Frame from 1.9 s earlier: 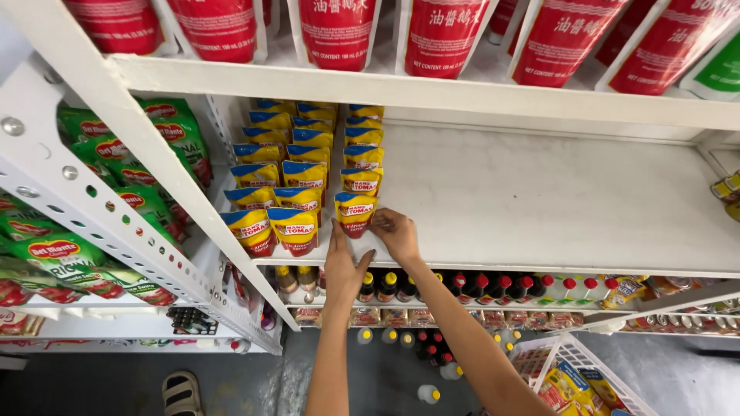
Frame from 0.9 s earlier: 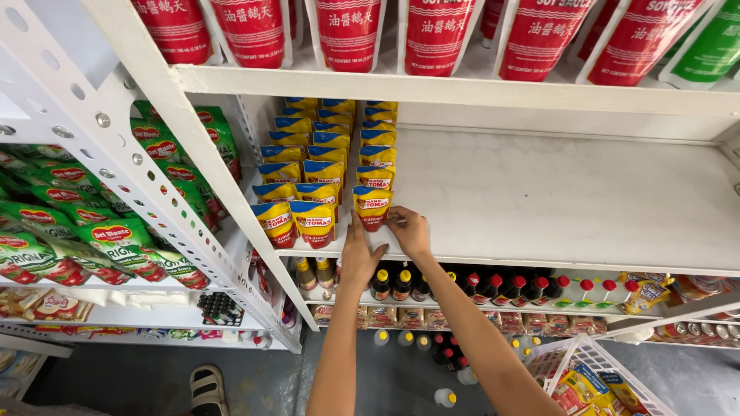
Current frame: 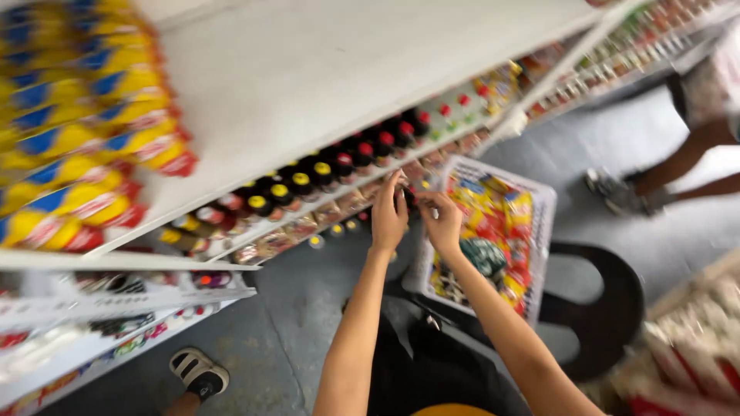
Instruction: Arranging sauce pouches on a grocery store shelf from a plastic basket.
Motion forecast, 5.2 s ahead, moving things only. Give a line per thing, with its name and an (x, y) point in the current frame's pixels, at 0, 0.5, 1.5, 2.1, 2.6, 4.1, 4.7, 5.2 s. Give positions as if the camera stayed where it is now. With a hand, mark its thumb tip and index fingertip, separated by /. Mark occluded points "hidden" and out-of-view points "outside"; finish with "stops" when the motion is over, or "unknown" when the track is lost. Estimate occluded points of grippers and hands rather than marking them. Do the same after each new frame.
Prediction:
yellow Mang Tomas sauce pouch: hidden (528, 207) (515, 223) (520, 234) (526, 249) (511, 248) (362, 236) (212, 206)
dark green and white patterned cloth: (480, 261) (498, 257) (522, 276) (535, 237) (517, 242) (512, 273) (500, 271) hidden
left hand: (402, 195)/(399, 171) (474, 251)/(481, 236) (495, 212)/(485, 223) (500, 249)/(499, 247) (484, 246)/(488, 249) (454, 229)/(460, 202) (363, 245)/(312, 229) (235, 227)/(202, 212)
right hand: (421, 205)/(419, 194) (489, 267)/(492, 252) (516, 283)/(517, 272) (519, 246)/(517, 237) (508, 254)/(502, 247) (494, 295)/(502, 257) (375, 242)/(369, 222) (245, 207)/(237, 189)

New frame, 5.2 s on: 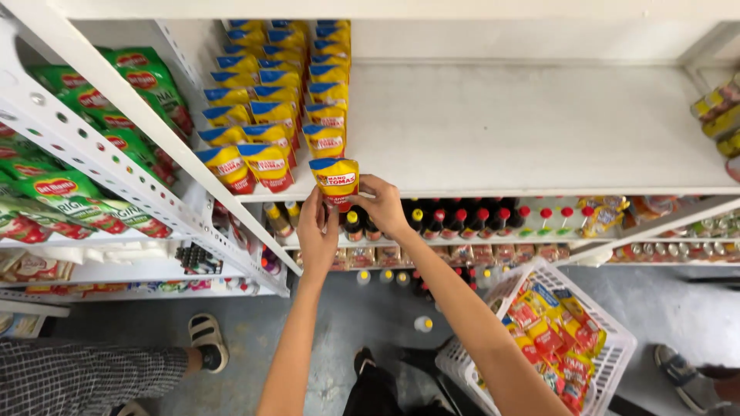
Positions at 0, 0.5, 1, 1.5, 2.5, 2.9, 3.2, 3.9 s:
yellow Mang Tomas sauce pouch: (336, 183) (319, 171) (314, 171) (316, 173) (319, 172) (324, 173) (317, 169) hidden
left hand: (335, 210)/(317, 185) (315, 197)/(300, 172) (310, 193)/(295, 172) (314, 197)/(298, 173) (321, 196)/(300, 173) (323, 197)/(298, 172) (332, 217)/(302, 199) (500, 342)/(504, 307)
right hand: (349, 198)/(351, 181) (333, 186)/(333, 168) (330, 191)/(330, 172) (336, 188)/(333, 175) (336, 188)/(333, 174) (345, 191)/(344, 169) (387, 219)/(390, 207) (535, 376)/(536, 363)

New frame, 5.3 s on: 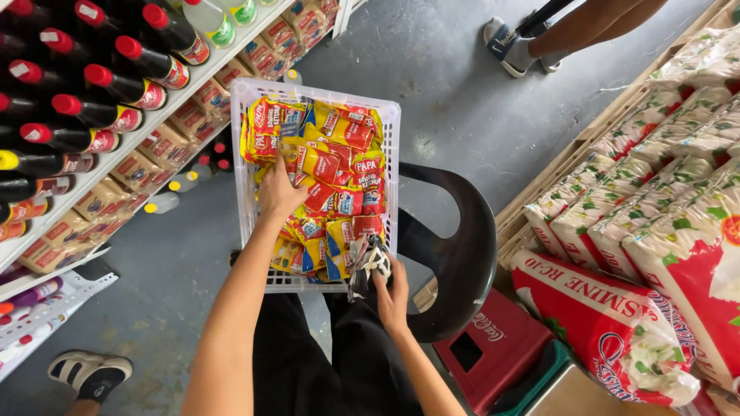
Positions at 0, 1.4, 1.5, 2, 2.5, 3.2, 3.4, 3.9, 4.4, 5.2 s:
yellow Mang Tomas sauce pouch: (303, 164) (171, 402) (228, 386) outside outside outside outside outside hidden outside
dark green and white patterned cloth: (370, 263) (314, 244) (327, 264) (298, 261) (293, 314) (308, 295) stops
left hand: (304, 186)/(278, 151) (154, 383)/(162, 321) (186, 363)/(208, 305) outside/(214, 374) outside/(83, 343) outside outside outside outside outside
right hand: (376, 272)/(383, 256) (315, 292)/(312, 257) (330, 286)/(296, 264) (283, 394)/(283, 318) (276, 401)/(247, 383) (76, 400)/(48, 370) outside outside outside outside

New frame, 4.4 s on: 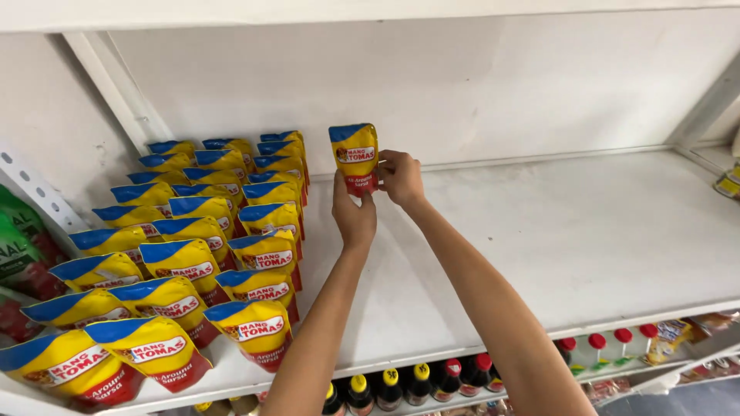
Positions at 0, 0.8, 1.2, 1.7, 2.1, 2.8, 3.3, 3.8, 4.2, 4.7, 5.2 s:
yellow Mang Tomas sauce pouch: (355, 158) (348, 159) (345, 159) (342, 160) (341, 161) (332, 158) (332, 158) hidden hidden hidden hidden
left hand: (367, 192)/(339, 168) (350, 188)/(330, 168) (356, 196)/(329, 172) (352, 193)/(325, 171) (355, 193)/(325, 173) (421, 238)/(409, 206) (550, 369)/(572, 346) outside outside outside outside
right hand: (383, 170)/(373, 157) (367, 170)/(362, 160) (363, 174)/(361, 168) (359, 176)/(357, 170) (357, 180)/(354, 169) (418, 218)/(409, 202) (598, 360)/(583, 329) outside outside outside outside

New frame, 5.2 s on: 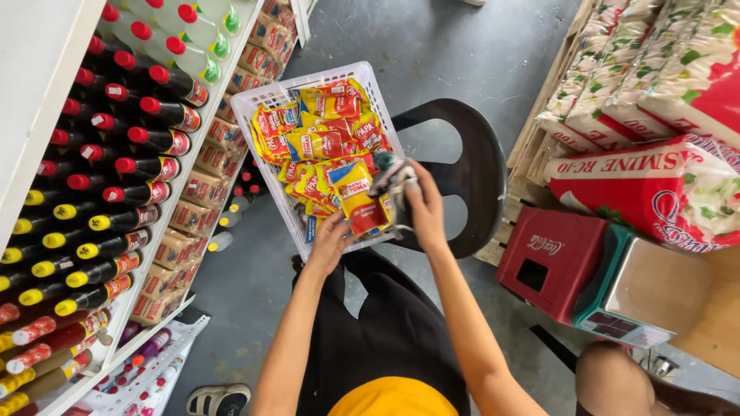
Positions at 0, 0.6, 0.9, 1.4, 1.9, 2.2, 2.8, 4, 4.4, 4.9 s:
yellow Mang Tomas sauce pouch: (358, 198) (365, 251) (341, 258) (349, 258) (360, 248) (340, 243) (296, 231) (73, 345) outside outside
dark green and white patterned cloth: (394, 185) (348, 196) (342, 222) (372, 219) (394, 263) (355, 251) (345, 228) (312, 224) stops
left hand: (351, 223)/(352, 209) (364, 280)/(355, 230) (354, 275)/(329, 227) (345, 293)/(329, 238) (351, 285)/(331, 229) (358, 270)/(322, 219) (288, 252)/(296, 221) (114, 368)/(27, 383) outside outside
right hand: (409, 186)/(407, 164) (349, 210)/(342, 189) (342, 256)/(330, 239) (377, 250)/(362, 229) (385, 222)/(376, 200) (354, 274)/(350, 242) (346, 276)/(324, 270) (131, 313)/(105, 304) outside outside

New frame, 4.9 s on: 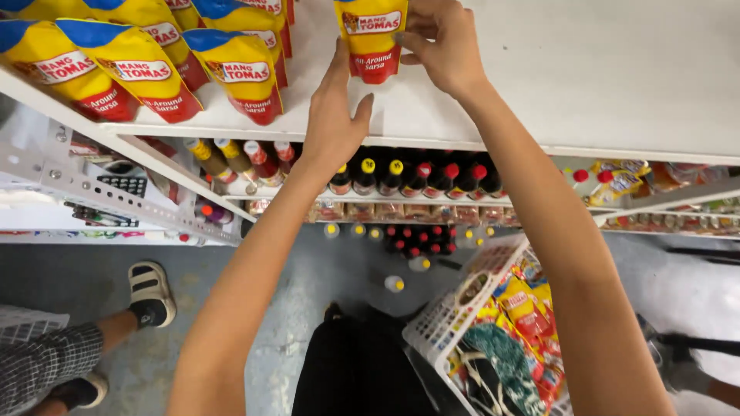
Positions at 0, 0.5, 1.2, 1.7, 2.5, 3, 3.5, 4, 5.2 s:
yellow Mang Tomas sauce pouch: (372, 31) outside outside outside outside outside outside hidden hidden
dark green and white patterned cloth: (499, 367) (499, 367) (499, 367) (499, 367) (499, 367) (499, 367) (499, 367) (499, 367) (501, 402)
left hand: (367, 95)/(339, 34) (368, 4)/outside outside outside outside (411, 65)/(426, 37) (543, 268)/(559, 261) (533, 379)/(545, 377) (515, 316)/(502, 315)
right hand: (398, 34)/(391, 13) outside outside outside outside (425, 94)/(448, 35) (565, 303)/(574, 268) (547, 406)/(556, 383) outside/(493, 401)

